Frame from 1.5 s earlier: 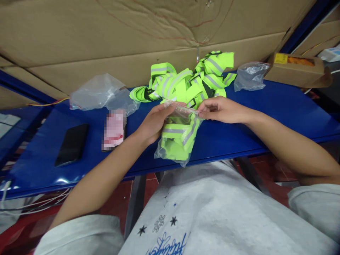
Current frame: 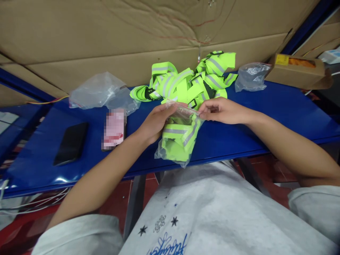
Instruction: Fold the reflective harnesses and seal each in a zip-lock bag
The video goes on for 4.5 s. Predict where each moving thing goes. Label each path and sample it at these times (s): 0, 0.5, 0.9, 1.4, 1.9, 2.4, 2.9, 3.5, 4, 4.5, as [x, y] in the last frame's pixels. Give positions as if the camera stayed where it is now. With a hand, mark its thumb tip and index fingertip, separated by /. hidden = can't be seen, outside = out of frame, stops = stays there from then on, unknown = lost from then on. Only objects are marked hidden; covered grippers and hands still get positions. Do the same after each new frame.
left hand: [184, 104]/[187, 108] [183, 103]/[186, 108] [183, 103]/[186, 108] [183, 104]/[186, 108] [184, 103]/[187, 108] [185, 104]/[188, 109] [180, 96]/[187, 110] [177, 100]/[179, 105] [177, 104]/[179, 105] [174, 101]/[177, 105]
right hand: [199, 119]/[199, 117] [199, 119]/[199, 117] [199, 120]/[199, 117] [199, 120]/[199, 118] [198, 120]/[199, 118] [197, 113]/[204, 119] [194, 114]/[197, 120] [197, 112]/[200, 115] [192, 111]/[196, 112] [196, 112]/[201, 111]

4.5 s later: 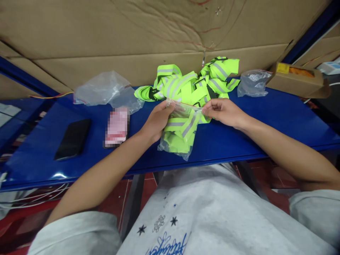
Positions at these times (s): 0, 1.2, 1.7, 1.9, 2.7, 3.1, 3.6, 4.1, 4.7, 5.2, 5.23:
zip-lock bag with folded neon harness: [180, 130] [184, 137] [186, 139] [186, 140] [186, 144] [186, 146] [187, 145] [187, 144] [189, 140] stops
left hand: [178, 103]/[180, 107] [187, 106]/[189, 110] [191, 110]/[195, 112] [189, 109]/[190, 112] [195, 118]/[192, 117] [197, 120]/[192, 121] [195, 117]/[196, 119] [193, 114]/[194, 116] [188, 106]/[185, 112] [187, 107]/[191, 116] [186, 106]/[190, 116]
right hand: [199, 114]/[204, 114] [201, 118]/[203, 116] [202, 121]/[203, 120] [201, 122]/[204, 120] [194, 123]/[196, 120] [195, 123]/[197, 122] [197, 121]/[199, 121] [195, 121]/[197, 121] [197, 118]/[207, 122] [200, 117]/[206, 122] [200, 117]/[205, 122]

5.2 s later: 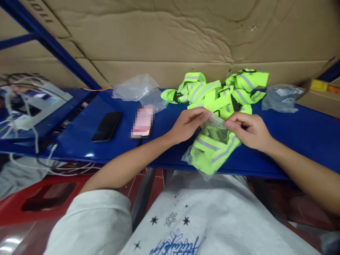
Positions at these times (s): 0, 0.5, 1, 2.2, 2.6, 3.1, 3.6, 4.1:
zip-lock bag with folded neon harness: [213, 145] [247, 83] [238, 84] [129, 95] [125, 94] stops
empty clear zip-lock bag: [135, 88] [135, 88] [135, 88] [135, 88] [164, 91] [203, 108] [215, 123] [184, 135]
left hand: [213, 112]/[213, 122] [195, 92]/[199, 96] [214, 110]/[205, 99] [123, 96]/[119, 99] [144, 91]/[134, 74] [199, 97]/[206, 109] [213, 145]/[222, 93] [179, 145]/[171, 120]
right hand: [223, 124]/[227, 129] [269, 84]/[263, 89] [258, 88]/[254, 96] [205, 141]/[203, 144] [205, 141]/[203, 144] [207, 146]/[208, 121] [228, 120]/[212, 126] [230, 97]/[221, 100]

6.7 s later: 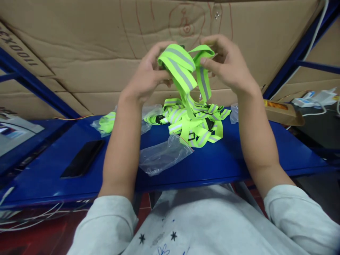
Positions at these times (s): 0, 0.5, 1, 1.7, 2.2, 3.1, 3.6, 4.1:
neon reflective harness with black buckle: [186, 74] [186, 102] [179, 88] [197, 97] [182, 116] [175, 112] [181, 121] [181, 121]
left hand: [176, 79]/[178, 47] [175, 95]/[170, 85] [175, 58]/[166, 64] [194, 99]/[195, 64] [156, 96]/[156, 90] [174, 80]/[166, 75] [194, 107]/[200, 95] [192, 105]/[199, 95]
right hand: [200, 62]/[198, 48] [203, 90]/[196, 79] [189, 72]/[183, 69] [198, 71]/[193, 50] [203, 110]/[205, 104] unknown

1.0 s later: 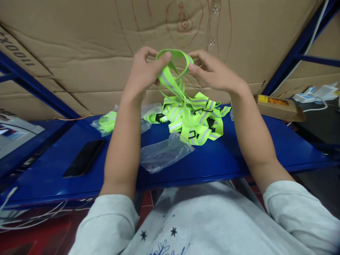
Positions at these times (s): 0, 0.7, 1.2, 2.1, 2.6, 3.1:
neon reflective harness with black buckle: [178, 85] [196, 94] [181, 114] [174, 109] [180, 119] [180, 119]
left hand: [172, 54]/[163, 61] [193, 96]/[193, 60] [155, 94]/[154, 88] [172, 77]/[164, 72] [193, 104]/[199, 92] [191, 102]/[198, 91]
right hand: [187, 68]/[181, 65] [196, 66]/[191, 45] [202, 107]/[204, 102] unknown

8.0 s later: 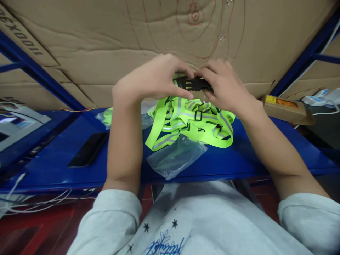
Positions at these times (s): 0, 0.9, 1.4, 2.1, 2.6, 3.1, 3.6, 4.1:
neon reflective harness with black buckle: [187, 117] [190, 107] [197, 94] [192, 99] [191, 93] [181, 94] [186, 95] [189, 89]
left hand: [196, 99]/[198, 82] [202, 72]/[201, 19] [195, 65]/[195, 53] [199, 78]/[199, 65] [200, 75]/[202, 69] [189, 52]/[196, 59] [197, 79]/[200, 71] [198, 77]/[200, 72]
right hand: [199, 87]/[191, 80] [205, 74]/[200, 53] [201, 42]/[213, 13] [194, 61]/[196, 30] [199, 56]/[203, 40] [194, 67]/[180, 64] [192, 71]/[194, 64] [195, 69]/[202, 54]

